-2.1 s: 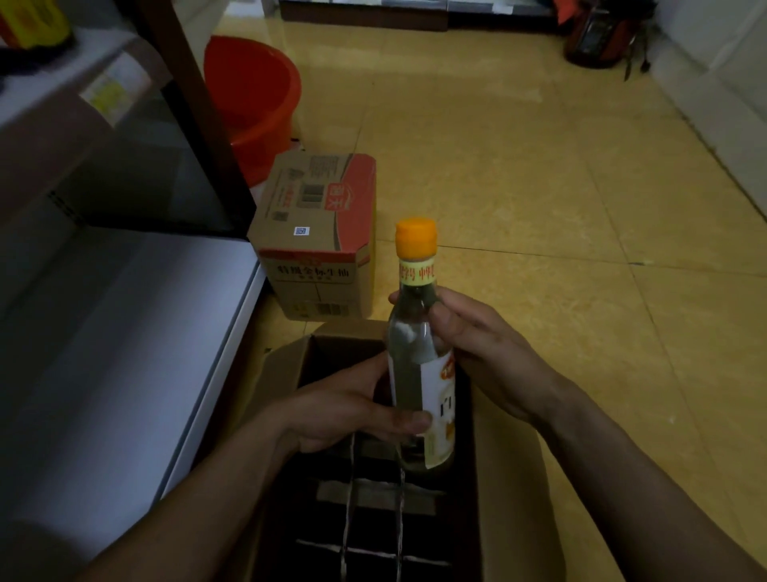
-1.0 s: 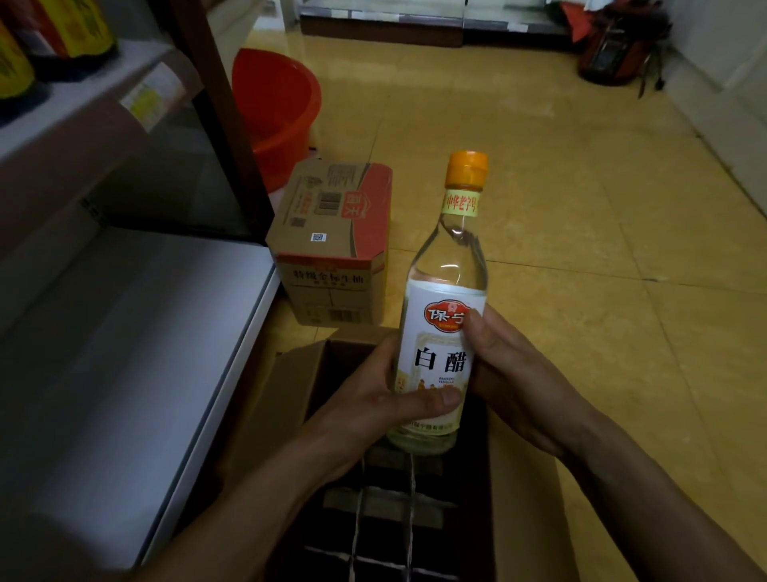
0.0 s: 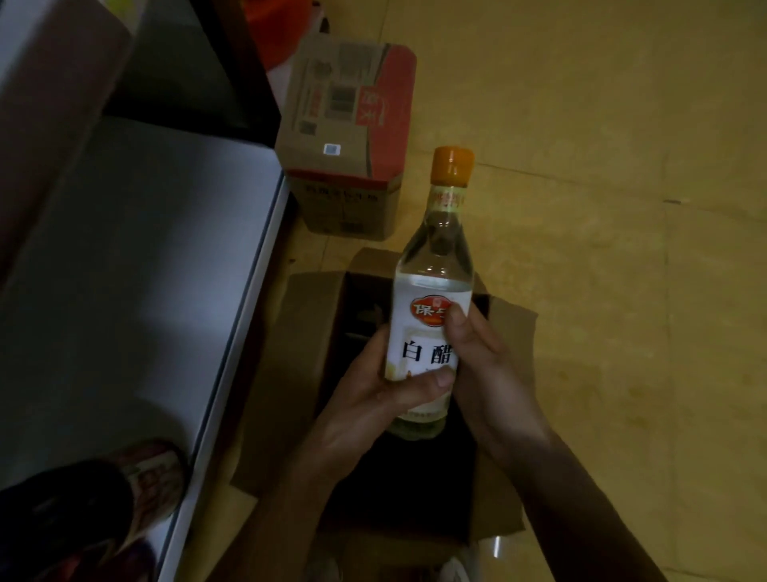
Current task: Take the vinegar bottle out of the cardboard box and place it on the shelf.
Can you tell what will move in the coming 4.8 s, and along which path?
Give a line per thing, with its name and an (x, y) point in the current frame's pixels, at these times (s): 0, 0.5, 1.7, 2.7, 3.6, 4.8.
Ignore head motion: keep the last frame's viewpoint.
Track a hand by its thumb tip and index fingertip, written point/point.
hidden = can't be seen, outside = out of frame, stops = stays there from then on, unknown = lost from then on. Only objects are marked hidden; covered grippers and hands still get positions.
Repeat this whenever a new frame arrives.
clear white vinegar bottle with orange cap: (431, 306) (432, 450) hidden hidden hidden hidden
left hand: (449, 377)/(442, 325) outside/(438, 477) unknown
right hand: (438, 310)/(420, 290) (468, 492)/(411, 434) unknown

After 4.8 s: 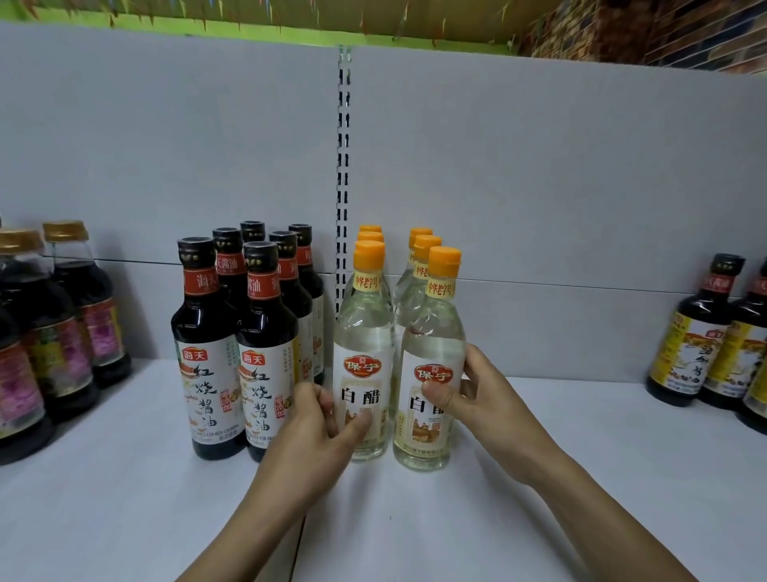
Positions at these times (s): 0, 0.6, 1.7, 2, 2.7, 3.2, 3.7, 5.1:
dark soy sauce bottle with white label: (209, 353) (209, 353) (209, 353) (209, 353) (209, 353) (209, 353) (209, 353) (236, 357)
left hand: (365, 407)/(332, 403) (388, 398)/(354, 349) (320, 333)/(355, 339) (317, 336)/(354, 340) (314, 332)/(350, 334) (336, 354)/(321, 327) (339, 414)/(329, 369) (224, 390)/(208, 350)
right hand: (424, 382)/(429, 341) (417, 375)/(425, 334) (463, 329)/(406, 340) (464, 332)/(406, 341) (466, 330)/(408, 339) (463, 338)/(415, 348) (464, 365)/(469, 338) (243, 392)/(274, 337)

